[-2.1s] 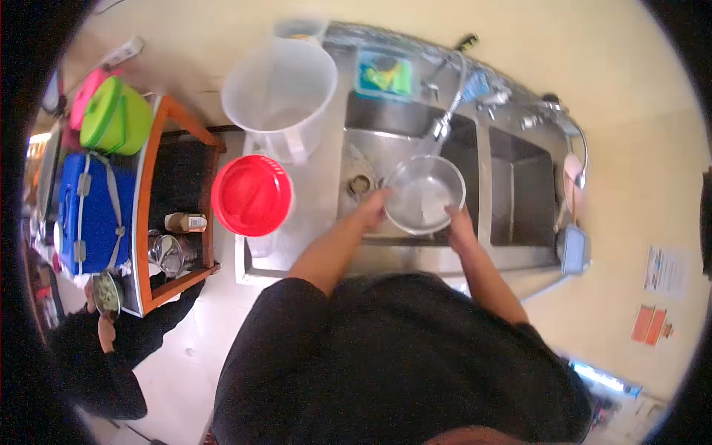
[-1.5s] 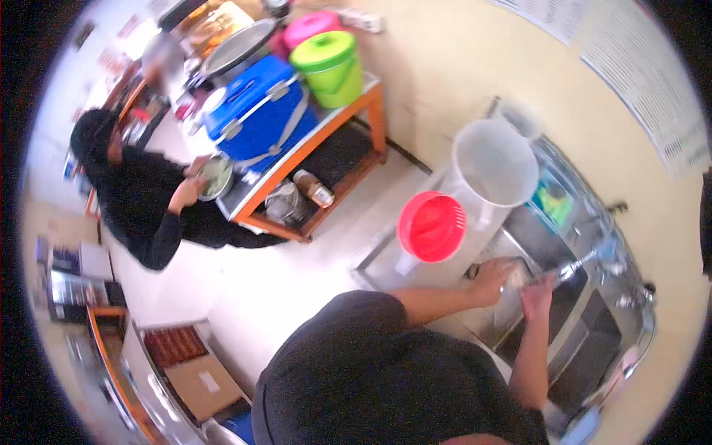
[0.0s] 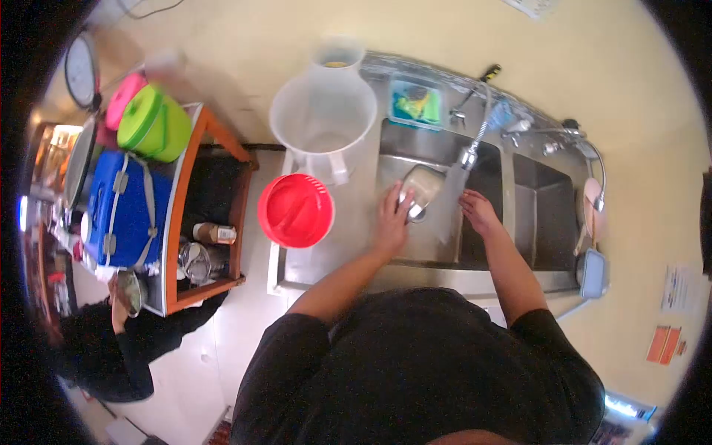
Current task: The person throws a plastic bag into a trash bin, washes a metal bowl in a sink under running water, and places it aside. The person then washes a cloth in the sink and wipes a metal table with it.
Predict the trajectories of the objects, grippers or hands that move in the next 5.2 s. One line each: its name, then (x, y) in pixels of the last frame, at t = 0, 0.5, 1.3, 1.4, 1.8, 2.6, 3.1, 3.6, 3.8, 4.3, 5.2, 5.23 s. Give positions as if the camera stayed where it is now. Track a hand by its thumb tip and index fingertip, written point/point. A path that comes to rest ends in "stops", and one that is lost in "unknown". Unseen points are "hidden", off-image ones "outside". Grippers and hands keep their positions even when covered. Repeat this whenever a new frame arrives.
metal bowl: (421, 191) (411, 204) (402, 219) (400, 220) (453, 247) (409, 265) (428, 255) (465, 239) (460, 239) (492, 236) (529, 263) (528, 263)
left hand: (405, 211)/(413, 188) (391, 229)/(393, 207) (381, 228)/(379, 203) (379, 228)/(382, 206) (422, 271)/(443, 258) (390, 259)/(397, 248) (397, 268)/(396, 240) (372, 262)/(368, 267) (369, 272)/(365, 279) (363, 276)/(352, 283) (363, 272)/(361, 279) (365, 271)/(362, 279)
right hand: (467, 192)/(465, 187) (471, 137)/(468, 136) (467, 144)/(462, 145) (461, 180)/(450, 181) (483, 233)/(469, 227) (426, 296)/(426, 288) (463, 262)/(448, 254) (478, 256)/(468, 252) (475, 263)/(469, 255) (497, 255)/(492, 249) (527, 285)/(522, 278) (527, 283)/(522, 279)

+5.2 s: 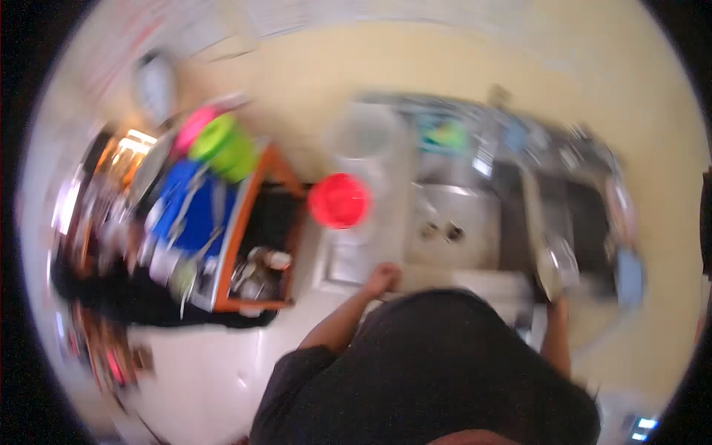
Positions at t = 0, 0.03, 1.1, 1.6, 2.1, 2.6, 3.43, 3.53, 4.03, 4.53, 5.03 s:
metal bowl: (557, 267) (557, 268) (550, 277) (617, 261) (655, 226) (640, 220) (622, 222) (625, 221) hidden hidden hidden
left hand: (399, 267)/(397, 274) (400, 267)/(397, 274) (407, 267)/(406, 270) (409, 270)/(409, 270) (392, 295)/(392, 296) (406, 338)/(401, 338) (410, 350)/(407, 350) (412, 353)/(408, 354) (406, 361)/(403, 361) (383, 386)/(381, 385) outside
right hand: (557, 289)/(552, 283) (558, 289)/(554, 286) (557, 298)/(554, 297) (633, 278)/(631, 279) (666, 226)/(669, 221) (652, 215)/(653, 216) (624, 230)/(628, 224) (625, 222)/(629, 217) (635, 192)/(637, 185) (445, 334)/(437, 327) (373, 340)/(371, 339)

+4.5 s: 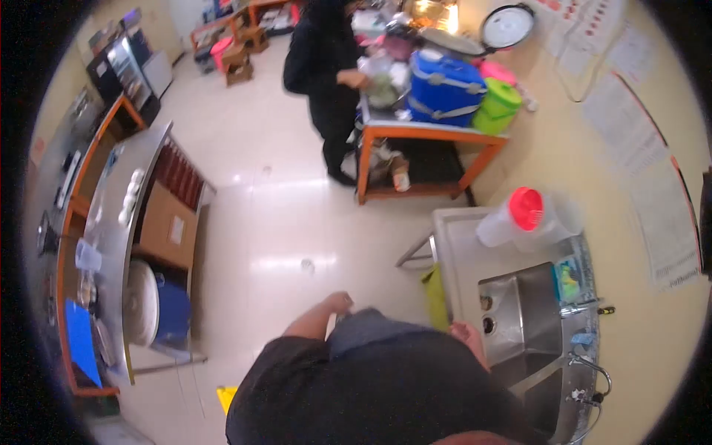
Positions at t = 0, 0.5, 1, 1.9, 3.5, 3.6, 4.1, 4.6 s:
teal cloth: hidden (109, 160) (109, 160) (109, 160) (112, 152) (114, 153) (129, 115) (195, 161)
left hand: (351, 300)/(348, 299) (268, 318)/(269, 320) (318, 399)/(322, 400) (179, 265)/(181, 266) (113, 148)/(115, 149) (113, 148)/(115, 152) (127, 111)/(129, 114) (180, 146)/(180, 144)
right hand: (455, 328)/(456, 320) (422, 270)/(419, 269) (253, 257)/(249, 257) (325, 281)/(327, 283) (197, 193)/(199, 193) (194, 184)/(199, 185) (201, 209)/(208, 213) (194, 208)/(206, 201)

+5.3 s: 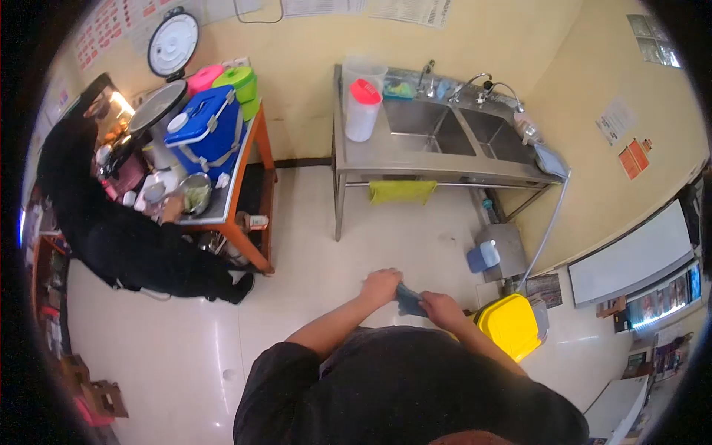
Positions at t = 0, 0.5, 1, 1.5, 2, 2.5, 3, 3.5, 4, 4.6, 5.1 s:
teal cloth: (409, 300) (464, 212) (469, 182) (482, 128) (491, 80) (473, 94) (485, 61) (465, 74) (444, 83) (461, 80) (473, 90)
left hand: (395, 284)/(399, 276) (433, 220)/(433, 208) (260, 100)/(240, 109) (199, 86)/(191, 95) (454, 107)/(452, 109) (458, 104)/(449, 99) (473, 97)/(466, 94) (462, 100)/(453, 99) (437, 95)/(435, 100) (447, 111)/(438, 109) (465, 113)/(464, 105)
right hand: (421, 305)/(425, 300) (484, 235)/(480, 235) (455, 196)/(455, 200) (482, 159)/(478, 162) (488, 83)/(477, 77) (478, 115)/(467, 106) (454, 108)/(451, 108) (426, 94)/(425, 90) (438, 97)/(432, 85) (439, 102)/(432, 103) (433, 98)/(423, 99)

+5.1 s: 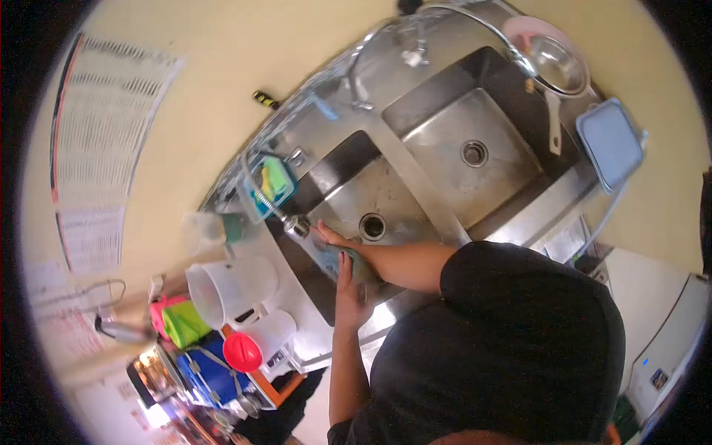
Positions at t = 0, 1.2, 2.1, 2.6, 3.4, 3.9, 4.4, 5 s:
teal cloth: (343, 261) (331, 276) (322, 259) (326, 254) (329, 249) (330, 266) (348, 270) (329, 285)
chrome tap handle: (297, 157) (297, 157) (297, 157) (297, 157) (297, 157) (287, 164) (291, 172) (291, 172)
left hand: (371, 284)/(358, 259) (309, 263)/(312, 255) (339, 255)/(327, 248) (307, 258)/(308, 250) (304, 248)/(317, 230) (301, 258)/(320, 250) (356, 297)/(319, 273) (324, 295)/(320, 286)
right hand: (308, 221)/(298, 232) (322, 256)/(319, 249) (311, 269)/(295, 266) (333, 263)/(321, 252) (324, 211)/(318, 194) (286, 150)/(291, 140) (351, 281)/(341, 267) (339, 293)/(314, 276)

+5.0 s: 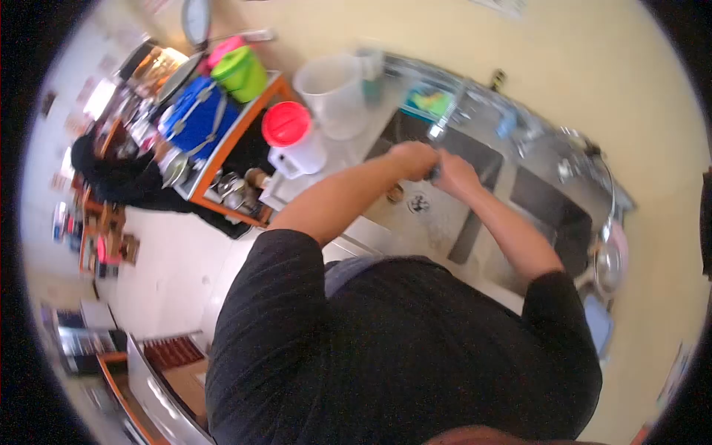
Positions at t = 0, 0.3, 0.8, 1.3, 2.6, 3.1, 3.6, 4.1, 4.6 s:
teal cloth: (435, 168) (442, 169) (448, 180) (427, 173) (389, 218) (275, 246) (219, 316) (175, 331) (186, 341)
left hand: (421, 168)/(424, 162) (438, 174)/(438, 165) (425, 167)/(438, 155) (393, 150)/(396, 151) (374, 225)/(385, 196) (270, 239)/(264, 233) (219, 323)/(213, 306) (170, 405)/(154, 391) outside
right hand: (436, 177)/(439, 153) (452, 170)/(450, 154) (462, 177)/(456, 172) (464, 164)/(465, 152) (404, 204)/(400, 190) (275, 280)/(261, 268) (210, 284)/(215, 302) (166, 338)/(161, 327) (160, 341)/(164, 333)

